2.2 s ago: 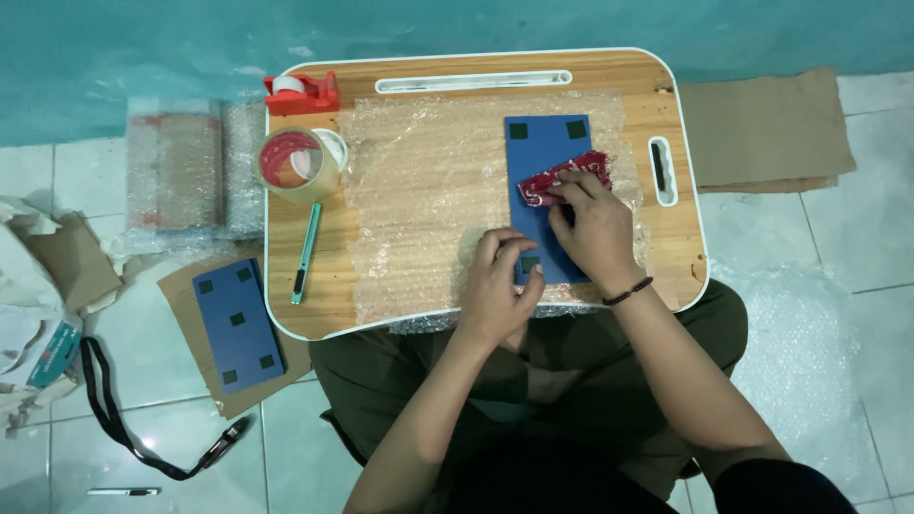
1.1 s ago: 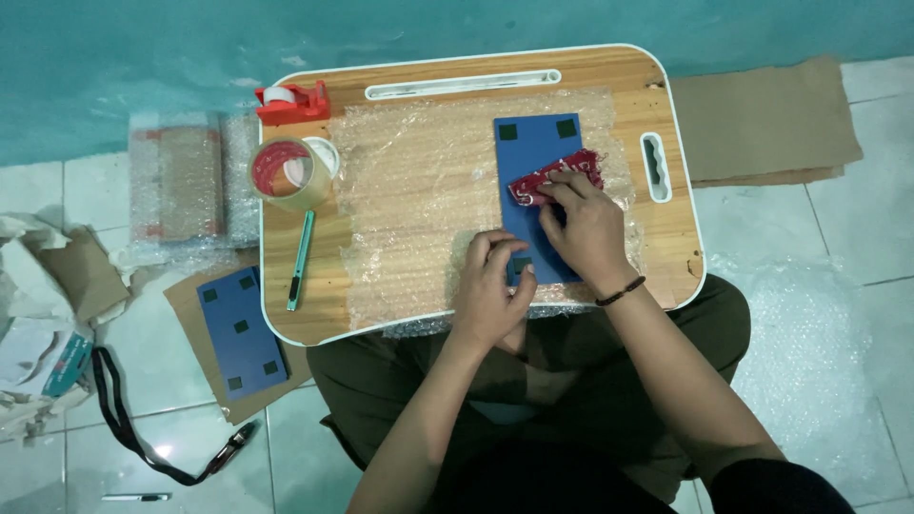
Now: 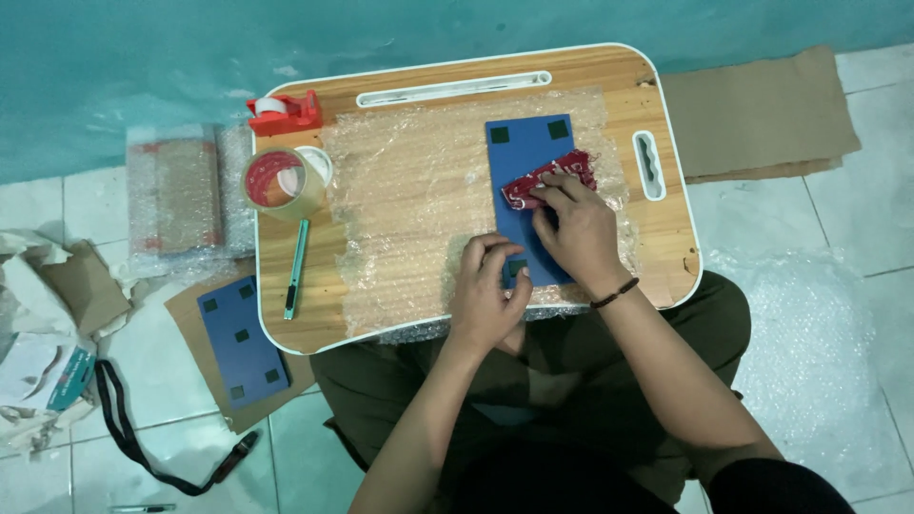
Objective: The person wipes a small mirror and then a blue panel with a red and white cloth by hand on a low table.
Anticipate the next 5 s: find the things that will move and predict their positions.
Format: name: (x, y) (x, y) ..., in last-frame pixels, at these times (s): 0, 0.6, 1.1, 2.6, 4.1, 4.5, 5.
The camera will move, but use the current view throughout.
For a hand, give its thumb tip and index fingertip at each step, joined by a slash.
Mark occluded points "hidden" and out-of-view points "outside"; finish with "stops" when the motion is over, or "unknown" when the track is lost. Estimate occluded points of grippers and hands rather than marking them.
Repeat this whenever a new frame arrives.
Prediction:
red and white checkered cloth: (548, 181) (547, 183) (555, 195) (543, 122) (511, 127) (525, 243) (521, 192)
left hand: (523, 268)/(522, 252) (523, 267)/(520, 247) (540, 235)/(552, 207) (549, 155)/(549, 134) (509, 159)/(502, 136) (526, 283)/(517, 263) (513, 221)/(515, 215)
right hand: (540, 210)/(531, 196) (538, 215)/(532, 203) (577, 260)/(575, 243) (562, 280)/(560, 262) (557, 279)/(553, 259) (608, 420)/(597, 394) (624, 431)/(608, 390)

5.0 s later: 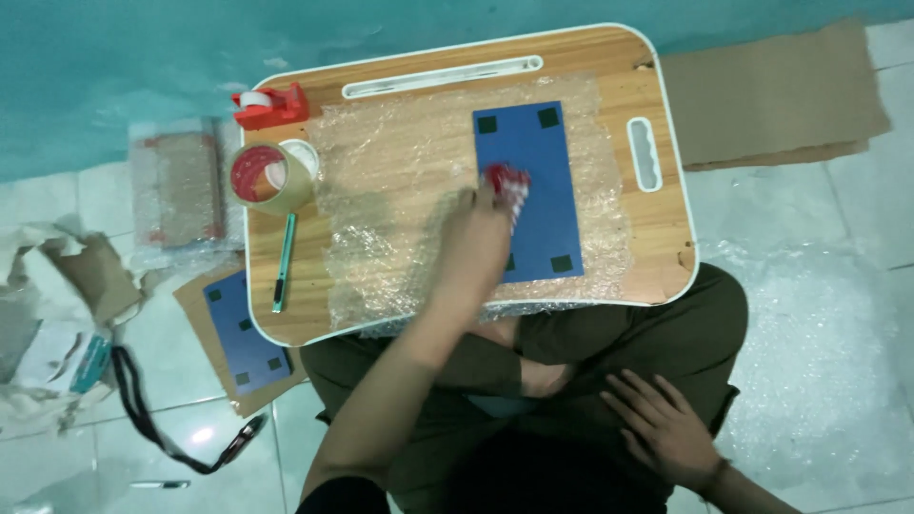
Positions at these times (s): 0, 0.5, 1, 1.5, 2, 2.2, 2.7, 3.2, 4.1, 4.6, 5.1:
red and white checkered cloth: (506, 190) (578, 250) (508, 228) (544, 247) (549, 240) (486, 206) (550, 142) (539, 142) (531, 199) (531, 199) (516, 171)
left hand: (497, 221)/(500, 214) (567, 288)/(575, 268) (509, 252)/(507, 233) (543, 268)/(542, 255) (558, 257)/(556, 243) (495, 217)/(485, 203) (548, 138)/(555, 115) (554, 150)/(557, 123) (555, 302)/(545, 260) (567, 343)/(547, 351) (584, 344)/(588, 367)
right hand: (621, 435)/(605, 393) (630, 377)/(686, 340) (705, 239)/(704, 231) (678, 238)/(677, 236) (674, 238)/(674, 235) (672, 239)/(672, 236) (673, 236)/(673, 231) (671, 233)/(673, 229) (674, 227)/(677, 221) (756, 206)/(726, 224) (521, 199)/(513, 181)

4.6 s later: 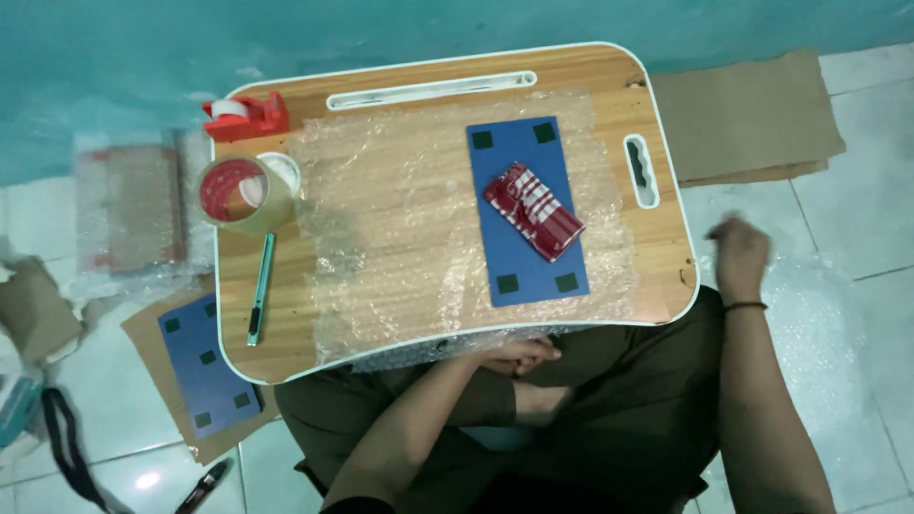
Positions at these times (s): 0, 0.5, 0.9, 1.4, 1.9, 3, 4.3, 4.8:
red and white checkered cloth: (533, 211) (517, 179) (474, 190) (487, 108) (533, 156) (525, 142) (502, 123) (493, 117)
left hand: (560, 353)/(539, 362) (572, 352)/(575, 375) (525, 372)/(576, 347) (502, 391)/(560, 363) (489, 414)/(550, 387) (482, 420)/(542, 394) (558, 347)/(567, 365) (549, 340)/(552, 366)
right hand: (736, 217)/(707, 233) (524, 209)/(515, 190) (486, 214)/(478, 208) (503, 126)/(498, 119) (539, 127)/(534, 105) (539, 162)/(537, 141) (518, 146)/(516, 132) (520, 132)/(514, 121)

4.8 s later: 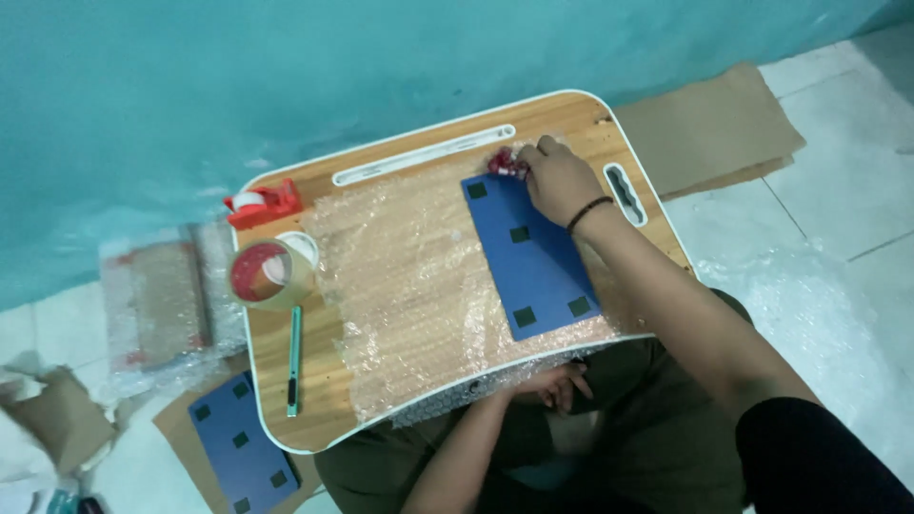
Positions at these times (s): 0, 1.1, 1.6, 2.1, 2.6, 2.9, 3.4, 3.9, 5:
red and white checkered cloth: (506, 163) (528, 293) (516, 295) (485, 161) (486, 201) (482, 289) (502, 230) (517, 227) (561, 325)
left hand: (585, 366)/(591, 392) (572, 379)/(579, 399) (579, 377)/(585, 403) (567, 369)/(575, 389) (569, 373)/(573, 392) (579, 410)/(574, 412) (436, 464)/(381, 434) (431, 461)/(364, 439) (432, 463)/(366, 440)
right hand: (533, 173)/(525, 164) (557, 299)/(541, 291) (543, 303)/(527, 288) (501, 171)/(495, 159) (508, 205)/(493, 194) (510, 287)/(501, 287) (528, 245)/(518, 229) (543, 239)/(533, 227) (584, 331)/(572, 318)

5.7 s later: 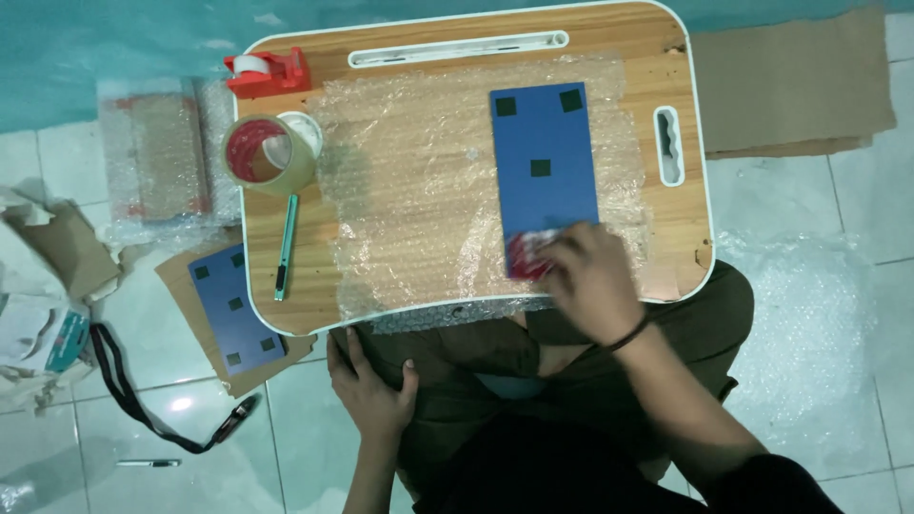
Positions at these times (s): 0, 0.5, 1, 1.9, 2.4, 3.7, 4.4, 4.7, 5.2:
red and white checkered cloth: (533, 254) (538, 258) (512, 282) (518, 263) (555, 265) (571, 265) (588, 240) (624, 211) (549, 239)
right hand: (548, 277)/(544, 255) (551, 282)/(546, 260) (535, 292)/(522, 285) (535, 286)/(527, 263) (576, 281)/(565, 264) (595, 275)/(586, 261) (611, 260)/(606, 239) (644, 218)/(629, 190) (625, 210)/(594, 191)

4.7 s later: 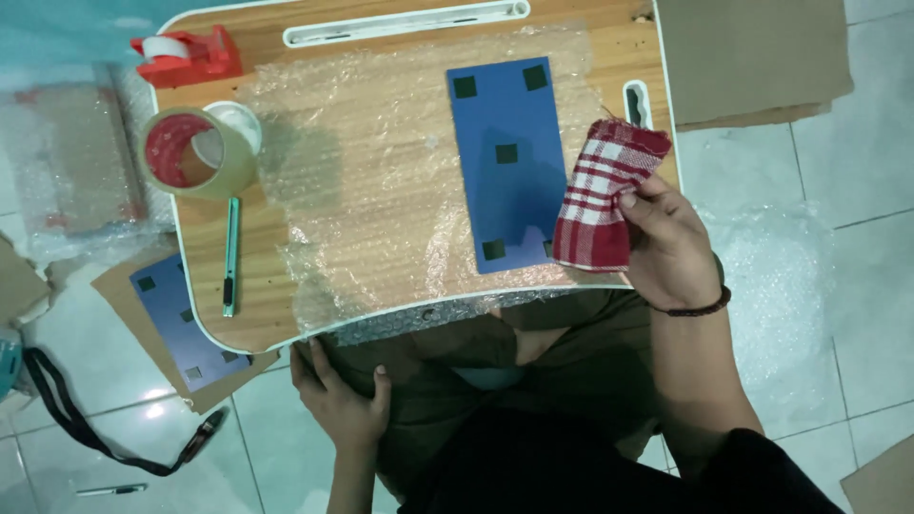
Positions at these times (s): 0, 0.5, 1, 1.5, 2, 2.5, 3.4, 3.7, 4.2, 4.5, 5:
red and white checkered cloth: (606, 196) (524, 230) (524, 230) (526, 257) (597, 259) (561, 218) (524, 236) (519, 233) (534, 229) (544, 191) (477, 94)
left hand: (380, 369)/(312, 342) (379, 370)/(309, 343) (376, 367)/(309, 340) (474, 348)/(472, 324) (570, 240)/(557, 214) (582, 265)/(581, 204) (587, 292)/(543, 223) (586, 292)/(547, 222) (592, 295)/(566, 224) (590, 257)/(571, 189) (546, 144)/(499, 78)
right hand: (627, 202)/(610, 171) (607, 196)/(572, 174) (549, 236)/(573, 243) (554, 265)/(542, 254) (656, 241)/(674, 228) (708, 221)/(714, 210) (663, 196)/(668, 186) (641, 206)/(664, 187) (632, 208)/(652, 189) (639, 203)/(652, 189) (638, 209)/(644, 198)

